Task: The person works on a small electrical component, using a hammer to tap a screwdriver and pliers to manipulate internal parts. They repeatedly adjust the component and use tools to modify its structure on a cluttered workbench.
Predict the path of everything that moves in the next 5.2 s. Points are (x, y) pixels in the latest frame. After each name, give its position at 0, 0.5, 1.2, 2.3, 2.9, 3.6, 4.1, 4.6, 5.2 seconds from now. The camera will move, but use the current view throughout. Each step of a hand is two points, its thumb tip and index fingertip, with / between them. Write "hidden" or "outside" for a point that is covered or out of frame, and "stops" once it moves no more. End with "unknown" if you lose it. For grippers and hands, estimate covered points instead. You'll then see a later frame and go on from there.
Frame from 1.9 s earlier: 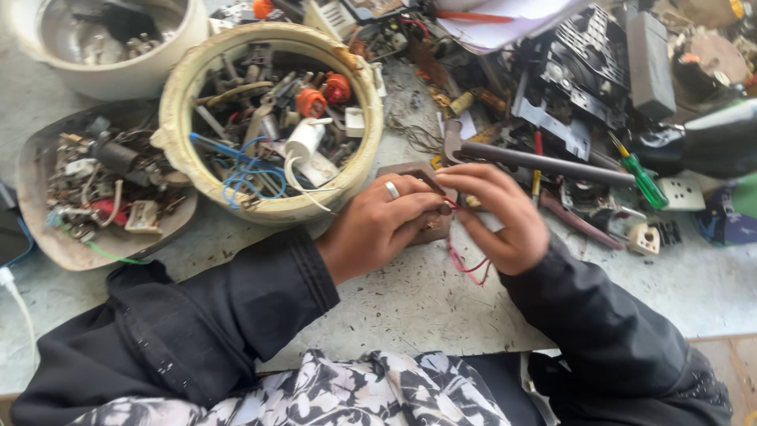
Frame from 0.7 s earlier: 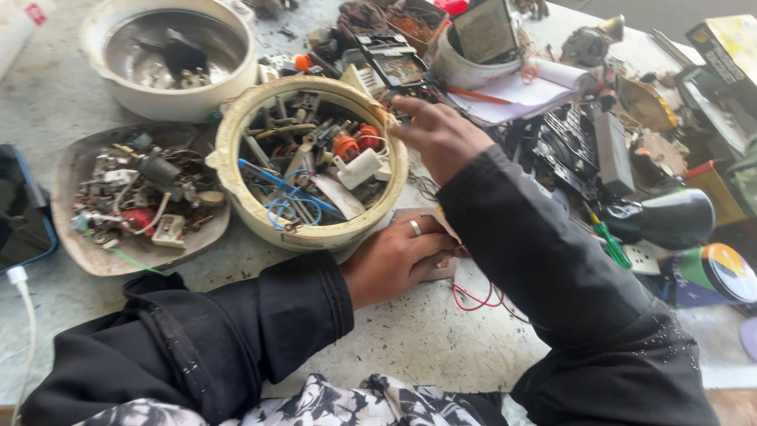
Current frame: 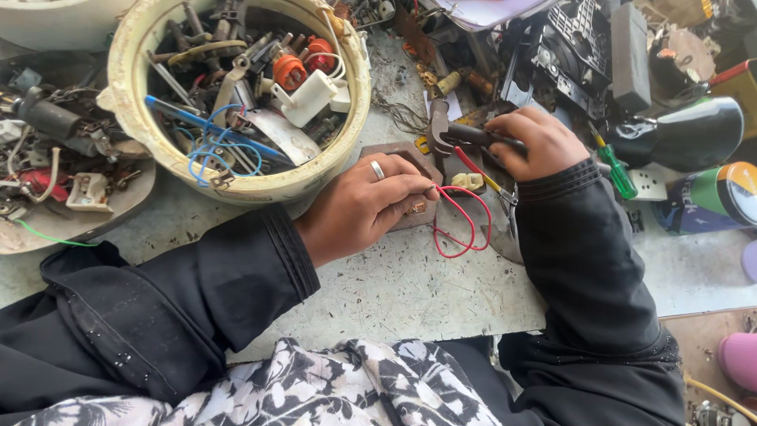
claw hammer with dark handle: (473, 135) (474, 136) (546, 165) (580, 213) (491, 188) (539, 188) (482, 168) (479, 168) (506, 168)
right hand: (498, 149)/(494, 124) (487, 154)/(477, 121) (547, 201)/(542, 167) (553, 240)/(555, 212) (522, 225)/(508, 184) (538, 236)/(554, 201) (488, 213)/(499, 173) (485, 211)/(499, 171) (507, 219)/(526, 178)

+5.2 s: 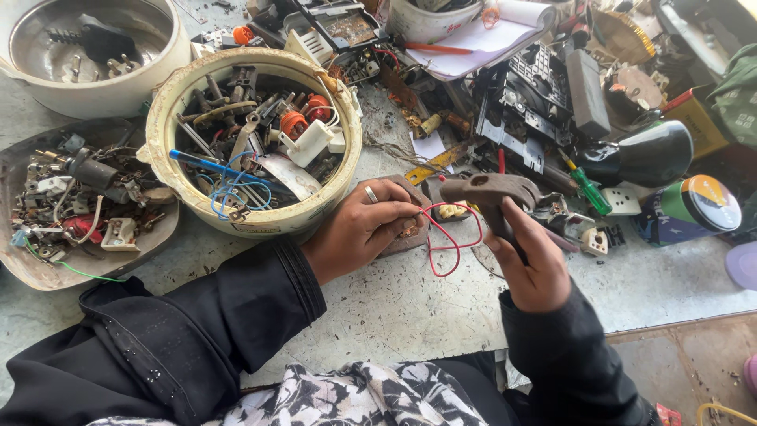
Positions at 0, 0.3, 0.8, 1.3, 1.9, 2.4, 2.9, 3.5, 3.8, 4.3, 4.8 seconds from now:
claw hammer with dark handle: (488, 195) (549, 223) (455, 200) (570, 204) (455, 207) (443, 199) stops
right hand: (495, 241)/(507, 203) (527, 257)/(520, 227) (490, 250)/(481, 205) (574, 254)/(584, 202) (474, 247)/(474, 209) (458, 242)/(459, 201) stops

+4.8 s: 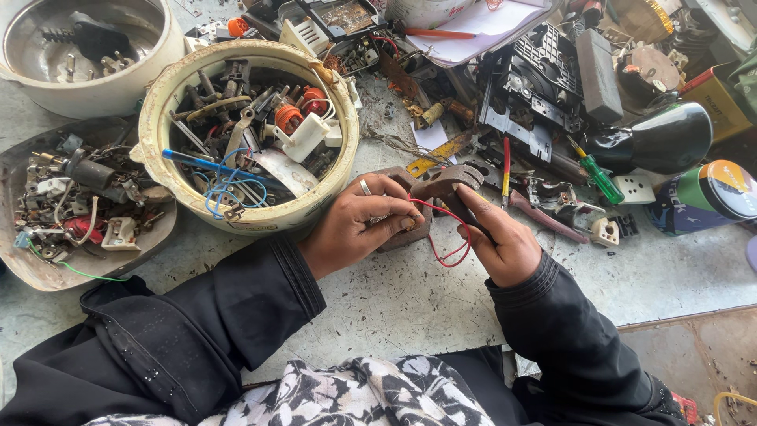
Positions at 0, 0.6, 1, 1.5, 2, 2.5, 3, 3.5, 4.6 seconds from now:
claw hammer with dark handle: (448, 186) (501, 203) (486, 204) (612, 203) (619, 175) (483, 157) (480, 159) (460, 171) (471, 168)
left hand: (410, 228)/(419, 218) (413, 222)/(421, 209) (413, 221)/(418, 205) stops
right hand: (466, 232)/(465, 187) (532, 248)/(527, 207) (526, 250)/(510, 214) (564, 239)/(548, 191) (596, 245)/(596, 190) (490, 208)/(502, 164) (483, 205)/(495, 161) (470, 214)/(474, 169) (483, 216)/(492, 172)

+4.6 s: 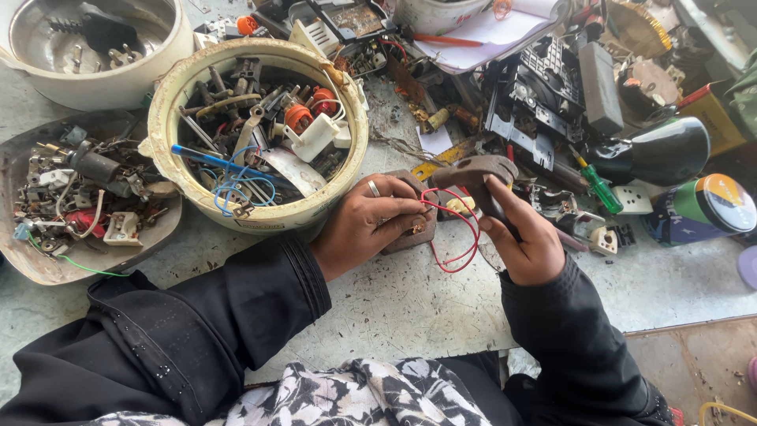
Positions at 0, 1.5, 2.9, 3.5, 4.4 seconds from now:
claw hammer with dark handle: (475, 178) (516, 205) (616, 231) (484, 215) (449, 151)
right hand: (486, 225)/(495, 182) (527, 245)/(521, 200) (534, 260)/(518, 224) (522, 253)/(508, 221) (434, 162)/(421, 127)

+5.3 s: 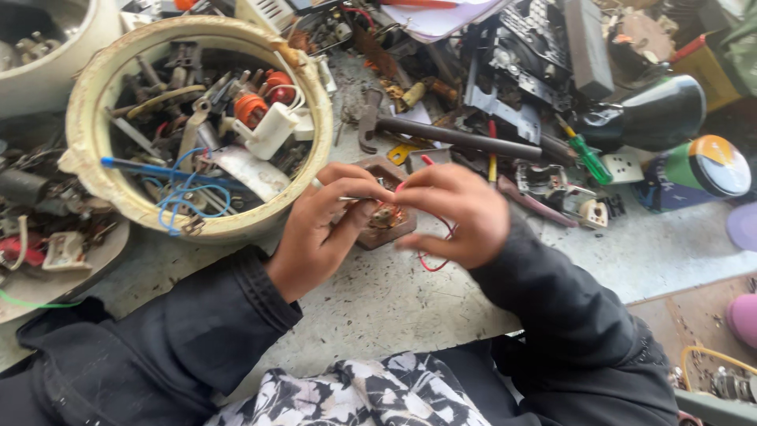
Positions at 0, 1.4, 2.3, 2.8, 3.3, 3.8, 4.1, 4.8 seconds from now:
green-handled screwdriver: (585, 156) (585, 156) (624, 125) (430, 206) (479, 187) (474, 187) (475, 190) (494, 159)
screwdriver shaft with yellow collar: (568, 130) (568, 130) (561, 103) (387, 213) (411, 203) (414, 208) (410, 213) (390, 193)
left hand: (374, 206)/(383, 197) (379, 233)/(395, 188) (388, 230)/(396, 175) (376, 221)/(391, 196) (380, 225)/(400, 172) (385, 229)/(412, 186) (402, 236)/(410, 190) (389, 210)/(400, 186)
right hand: (407, 233)/(400, 196) (441, 146)/(449, 127) (605, 130)/(628, 112) (405, 226)/(414, 192) (448, 202)/(459, 168) (444, 204)/(453, 170) (443, 208)/(455, 171) (477, 165)/(481, 142)

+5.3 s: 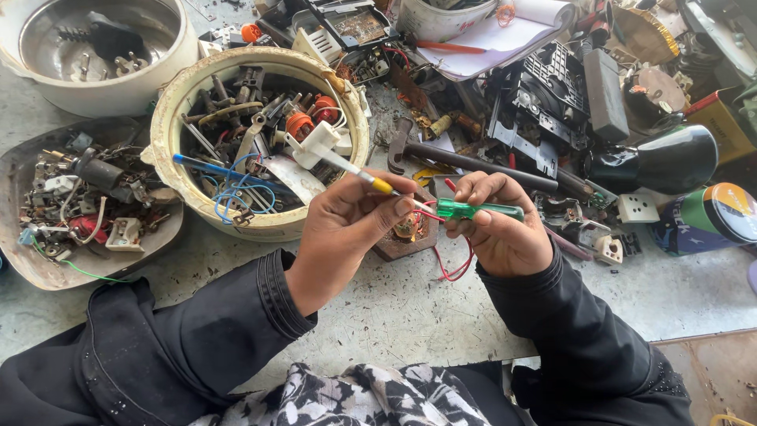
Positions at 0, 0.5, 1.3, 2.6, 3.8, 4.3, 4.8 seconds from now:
green-handled screwdriver: (477, 212) (479, 206) (464, 210) (483, 227) (431, 174) (433, 169) (449, 179)
screwdriver shaft with yellow collar: (364, 176) (361, 200) (378, 203) (424, 246) (416, 208) (419, 206) (423, 208)
left hand: (402, 207)/(408, 190) (403, 210)/(403, 198) (416, 222)/(415, 189) (421, 260)/(423, 243) (415, 214)/(425, 194) (418, 217)/(428, 193) (421, 220)/(433, 191)
right hand: (483, 215)/(477, 197) (487, 211)/(488, 192) (470, 219)/(474, 195) (464, 240)/(485, 213) (420, 234)/(418, 202) (461, 196)/(458, 168) (473, 175)/(473, 153)

